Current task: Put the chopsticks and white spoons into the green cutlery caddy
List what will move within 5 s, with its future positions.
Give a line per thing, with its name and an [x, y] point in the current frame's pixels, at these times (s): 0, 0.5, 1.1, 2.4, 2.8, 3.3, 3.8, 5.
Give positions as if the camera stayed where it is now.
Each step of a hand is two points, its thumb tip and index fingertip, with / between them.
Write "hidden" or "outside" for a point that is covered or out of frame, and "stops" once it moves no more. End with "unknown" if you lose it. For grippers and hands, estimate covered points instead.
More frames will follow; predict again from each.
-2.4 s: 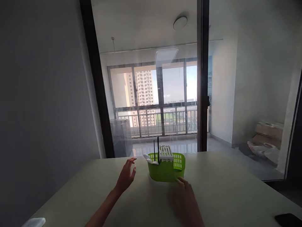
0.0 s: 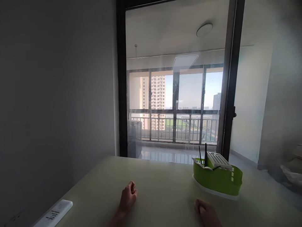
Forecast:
left hand: [137, 191]/[133, 191] [142, 183]/[132, 192] [139, 190]/[129, 196] outside/[132, 219] outside/[130, 222] outside stops
right hand: [197, 206]/[198, 212] [202, 210]/[203, 212] [203, 213]/[204, 215] outside outside outside outside outside

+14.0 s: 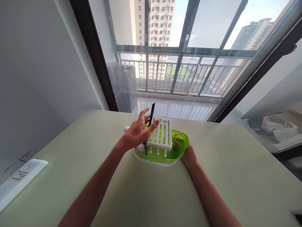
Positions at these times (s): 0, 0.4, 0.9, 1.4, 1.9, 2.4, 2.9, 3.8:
bunch of black chopsticks: [150, 125] [150, 125] [149, 125] [150, 127] [149, 131] [143, 130] [139, 130] [141, 133]
left hand: [160, 122]/[151, 109] [159, 124]/[151, 111] [161, 124]/[154, 114] [158, 121]/[153, 113] [155, 121]/[152, 119] [145, 117]/[144, 120] [139, 119]/[138, 121] [144, 125]/[143, 126]

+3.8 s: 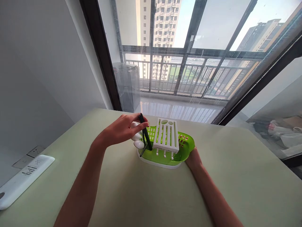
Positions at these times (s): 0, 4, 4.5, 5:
bunch of black chopsticks: [145, 133] [98, 156] [92, 172] [92, 174]
left hand: [151, 125]/[149, 126] [103, 140]/[101, 143] [106, 152]/[104, 150] [107, 150]/[105, 150]
right hand: [182, 140]/[178, 135] [182, 142]/[178, 138] [181, 142]/[179, 142] [181, 140]/[178, 139]

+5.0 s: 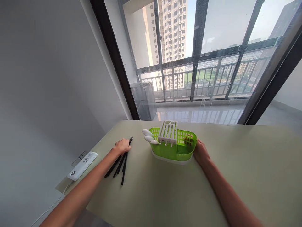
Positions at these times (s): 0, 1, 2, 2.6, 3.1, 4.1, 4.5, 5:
bunch of white spoons: [150, 137] [152, 139] [147, 136] [141, 127] [127, 132] [135, 157] [137, 158] [137, 159]
left hand: [130, 148]/[129, 149] [160, 146]/[159, 136] [152, 138]/[145, 136] [136, 111]/[133, 122] [127, 120]/[125, 129] [147, 146]/[136, 147] [146, 145]/[138, 149] [143, 137]/[139, 140]

